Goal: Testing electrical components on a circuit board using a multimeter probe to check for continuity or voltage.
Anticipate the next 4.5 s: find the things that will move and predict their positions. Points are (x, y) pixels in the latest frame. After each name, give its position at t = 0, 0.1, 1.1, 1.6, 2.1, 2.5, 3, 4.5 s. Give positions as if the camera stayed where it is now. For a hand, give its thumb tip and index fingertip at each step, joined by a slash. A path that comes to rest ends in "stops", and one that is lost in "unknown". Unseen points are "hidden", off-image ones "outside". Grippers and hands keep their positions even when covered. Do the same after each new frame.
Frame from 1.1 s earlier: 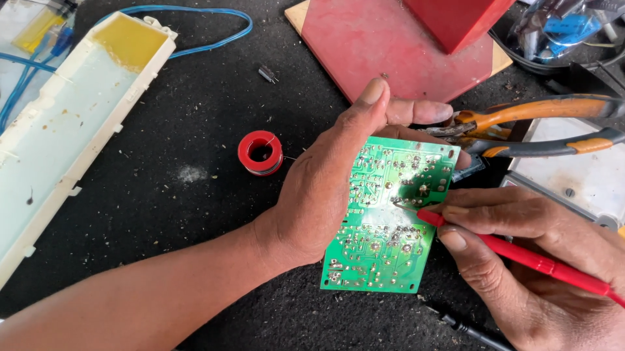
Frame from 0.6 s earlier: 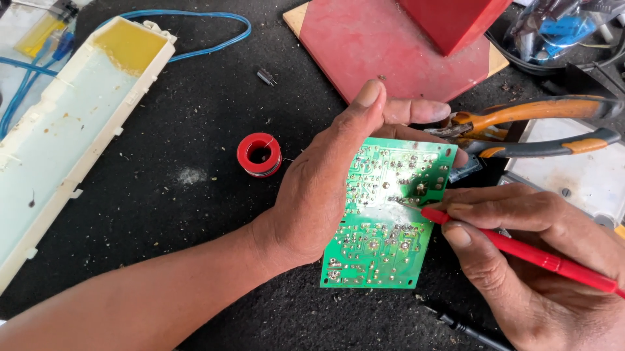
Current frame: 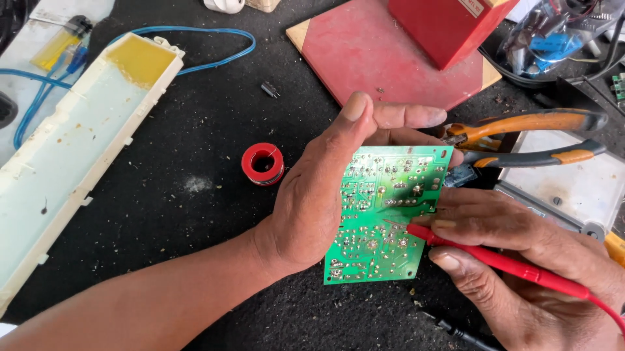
green circuit board: (385, 214) (386, 214) (390, 217) (392, 220) (394, 220) (394, 221) (395, 223) (395, 226)
red multimeter probe: (496, 260) (500, 258) (509, 254) (516, 258) (520, 255) (530, 250) (538, 247) (530, 249)
left hand: (361, 101)/(439, 120) (359, 102)/(441, 122) (371, 120)/(448, 130) (375, 124)/(451, 132) (378, 126)/(454, 133) (379, 126)/(456, 137) (380, 125)/(456, 138) (384, 129)/(455, 146)
right hand: (437, 258)/(440, 229) (444, 252)/(448, 224) (452, 234)/(458, 213) (457, 235)/(457, 219) (465, 236)/(480, 211) (478, 232)/(495, 208) (482, 228)/(494, 203) (478, 233)/(479, 204)

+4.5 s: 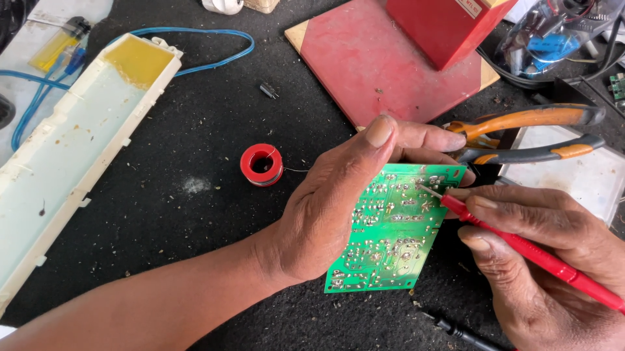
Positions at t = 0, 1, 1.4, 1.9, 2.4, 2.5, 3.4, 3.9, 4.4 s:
red multimeter probe: (527, 250) (523, 253) (525, 264) (502, 278) (507, 271) (512, 272) (518, 275) (525, 269) (519, 276)
left hand: (381, 130)/(451, 147) (387, 132)/(454, 146) (386, 136)/(456, 143) (378, 133)/(458, 136) (384, 137)/(465, 145) (385, 140)/(464, 147) (386, 144)/(462, 148) (386, 144)/(464, 150) (393, 151)/(468, 151)
right hand: (476, 233)/(477, 204) (468, 238)/(475, 220) (467, 245)/(472, 222) (442, 248)/(448, 221) (451, 248)/(457, 220) (460, 246)/(464, 218) (458, 248)/(456, 221) (465, 243)/(464, 218) (466, 252)/(460, 221)

